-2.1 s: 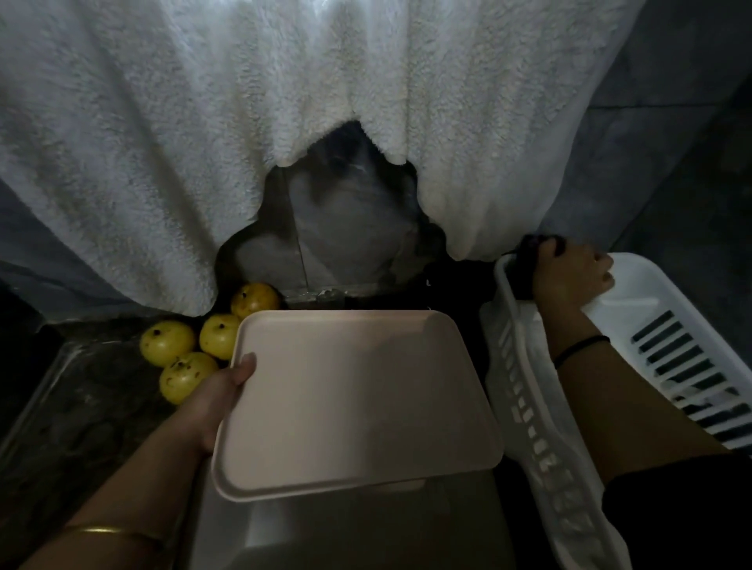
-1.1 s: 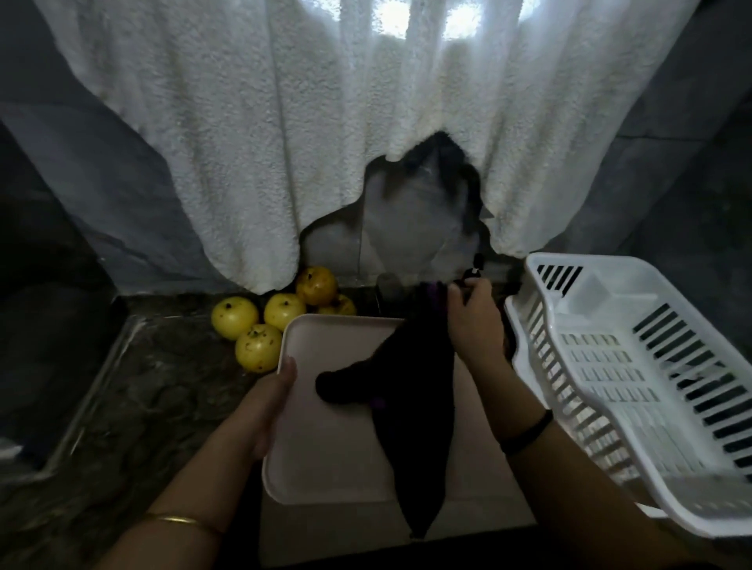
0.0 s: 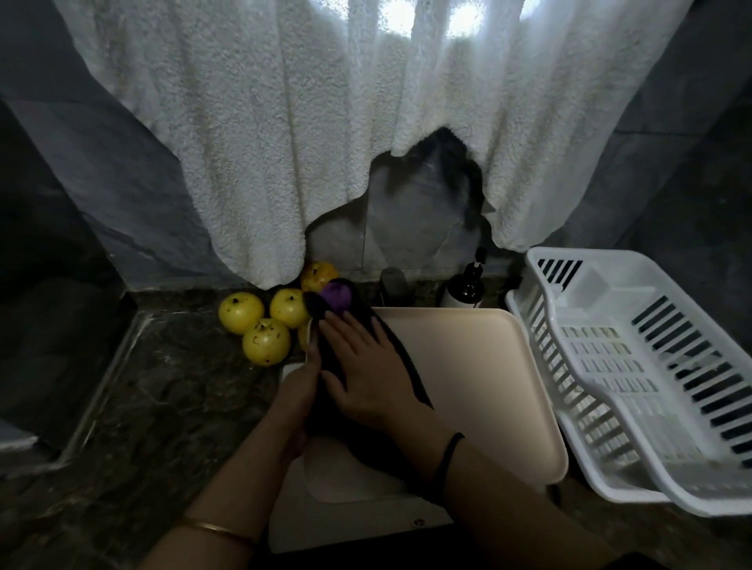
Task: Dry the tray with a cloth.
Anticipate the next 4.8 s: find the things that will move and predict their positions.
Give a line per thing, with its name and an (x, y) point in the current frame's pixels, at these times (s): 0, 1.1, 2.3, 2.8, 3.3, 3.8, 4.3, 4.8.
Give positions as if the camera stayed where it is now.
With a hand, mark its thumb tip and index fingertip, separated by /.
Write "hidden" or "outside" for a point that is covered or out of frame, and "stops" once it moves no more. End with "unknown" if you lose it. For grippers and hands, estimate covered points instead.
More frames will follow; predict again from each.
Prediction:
pale pink tray: (435, 397) (405, 402) (389, 374) (385, 377) (405, 380) (411, 375) (397, 365) (398, 365)
dark grey and purple cloth: (364, 394) (479, 366) (469, 371) (436, 386) (361, 390) (339, 403) (405, 386) (402, 395)
left hand: (316, 338)/(339, 344) (304, 327)/(313, 348) (292, 313)/(302, 321) (285, 313)/(290, 320) (289, 316)/(299, 332) (297, 310)/(322, 322) (288, 304)/(289, 314) (289, 295)/(298, 312)
right hand: (323, 369)/(320, 323) (464, 291)/(476, 291) (490, 312)/(513, 306) (431, 328)/(452, 323) (339, 346)/(362, 322) (311, 395)/(305, 333) (384, 361)/(411, 308) (399, 344)/(430, 315)

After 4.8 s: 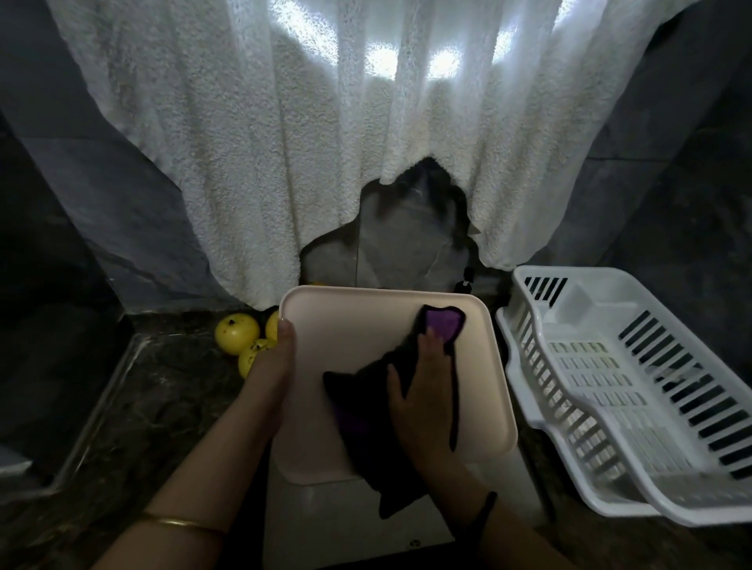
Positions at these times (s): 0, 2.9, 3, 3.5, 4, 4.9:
pale pink tray: (390, 382) (385, 409) (382, 412) (371, 424) (357, 430) (361, 405)
dark grey and purple cloth: (394, 411) (495, 377) (477, 379) (394, 384) (396, 374) (471, 396)
left hand: (284, 316)/(293, 332) (286, 391)/(312, 398) (287, 392)/(315, 392) (310, 408)/(329, 402) (306, 415)/(330, 360) (305, 421)/(320, 365)
right hand: (390, 362)/(420, 333) (466, 361)/(470, 364) (463, 369)/(456, 364) (334, 388)/(335, 352) (355, 330)/(358, 297) (504, 332)/(507, 337)

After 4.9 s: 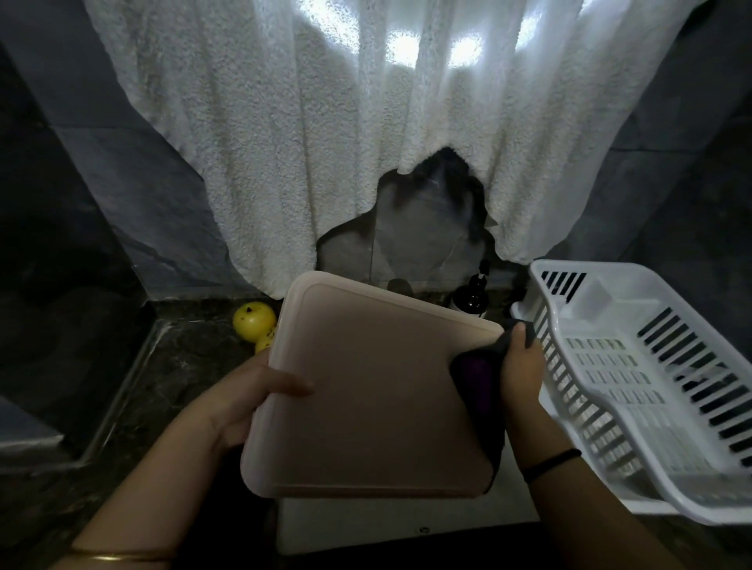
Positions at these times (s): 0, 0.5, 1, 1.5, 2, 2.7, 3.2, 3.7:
pale pink tray: (376, 390) (378, 407) (385, 411) (381, 371) (378, 347) (371, 329) (381, 314) (391, 299)
dark grey and purple cloth: (484, 388) (437, 349) (412, 353) (473, 374) (469, 402) (444, 383) (403, 405) (351, 433)
left hand: (322, 402)/(336, 350) (349, 384)/(360, 348) (359, 358)/(372, 350) (324, 375)/(355, 331) (313, 361)/(336, 316) (314, 354)/(334, 326) unknown
right hand: (520, 324)/(523, 330) (384, 290)/(383, 270) (355, 295)/(357, 263) (501, 293)/(495, 300) (507, 327)/(501, 339) (494, 350)/(479, 362) unknown

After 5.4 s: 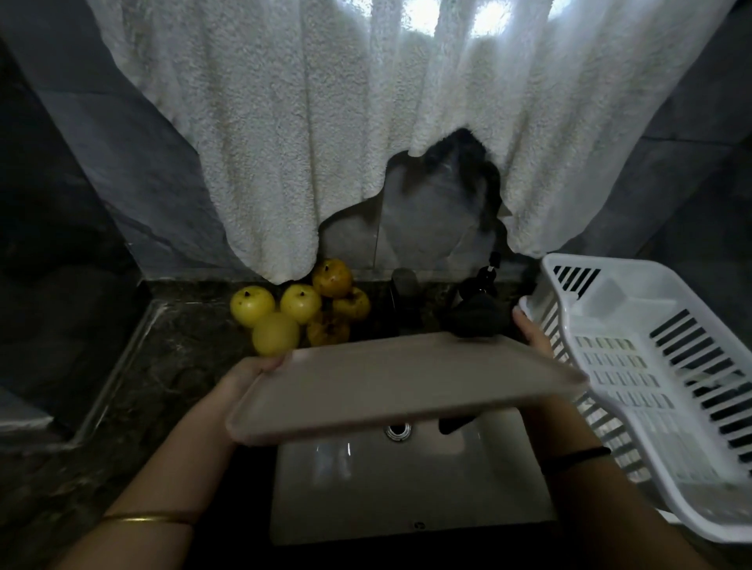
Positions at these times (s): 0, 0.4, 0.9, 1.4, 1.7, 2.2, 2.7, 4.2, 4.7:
pale pink tray: (399, 382) (393, 402) (384, 392) (403, 401) (419, 394) (391, 384) (364, 397) hidden (424, 398)
dark grey and purple cloth: (479, 320) (500, 346) (500, 310) (427, 337) (395, 338) (362, 396) (432, 410) (543, 311) (554, 294)
left hand: (287, 355)/(307, 371) (274, 322)/(309, 352) (273, 320)/(299, 345) (292, 313)/(316, 332) (278, 311)/(316, 313) (290, 320)/(310, 347) (284, 320)/(302, 342) unknown
right hand: (507, 301)/(483, 306) (479, 351)/(481, 334) (481, 318)/(494, 319) (349, 340)/(345, 320) (311, 346)/(299, 315) (318, 451)/(285, 446) (416, 440)/(416, 441) (563, 282)/(555, 285) (583, 282)/(590, 281)

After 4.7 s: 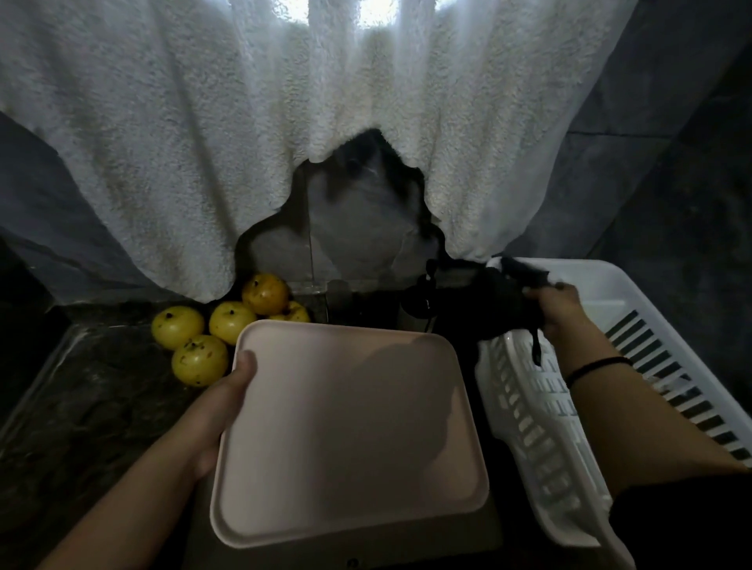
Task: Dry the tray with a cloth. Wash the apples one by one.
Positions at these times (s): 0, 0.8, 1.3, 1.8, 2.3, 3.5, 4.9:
pale pink tray: (349, 425) (339, 422) (265, 472) (129, 551) outside outside outside
dark grey and purple cloth: (499, 300) (476, 304) stops
left hand: (253, 350)/(269, 371) (244, 354)/(275, 375) (154, 416)/(201, 435) (13, 506)/(42, 540) outside outside (158, 518)/(151, 471)
right hand: (522, 288)/(532, 286) (519, 299)/(532, 290) (392, 387)/(394, 382) (285, 448)/(285, 441) (231, 486)/(229, 489) (216, 500)/(230, 492) (173, 525)/(183, 513)

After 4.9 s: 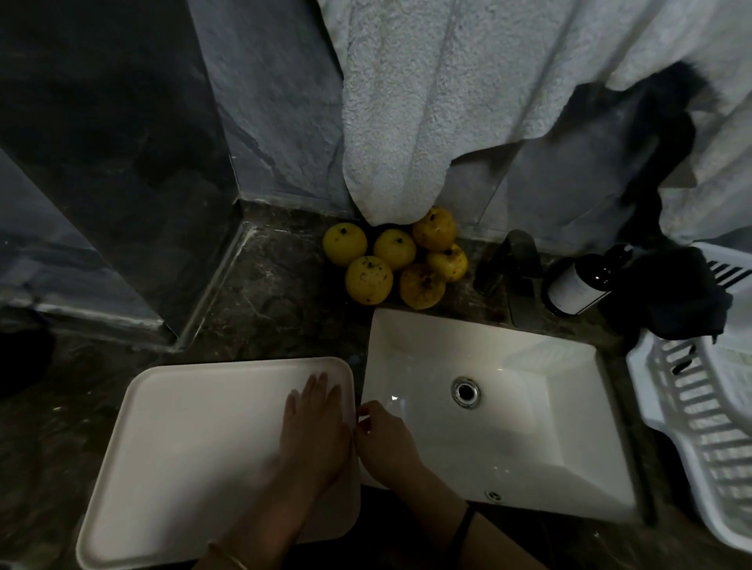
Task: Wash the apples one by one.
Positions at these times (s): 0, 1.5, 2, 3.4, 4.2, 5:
pale pink tray: (223, 458) (330, 367) stops
brownish yellow apple: (422, 286) (418, 282) (431, 324) (499, 356) stops
left hand: (346, 410)/(334, 368) (406, 386)/(409, 381) (407, 322)/(423, 331) (498, 322)/(491, 331) (495, 321)/(487, 330) (492, 319)/(489, 330)
right hand: (356, 419)/(356, 411) (396, 295)/(435, 265) (416, 340)/(439, 301) (501, 243)/(524, 221) (501, 242)/(523, 223) (504, 241)/(524, 229)

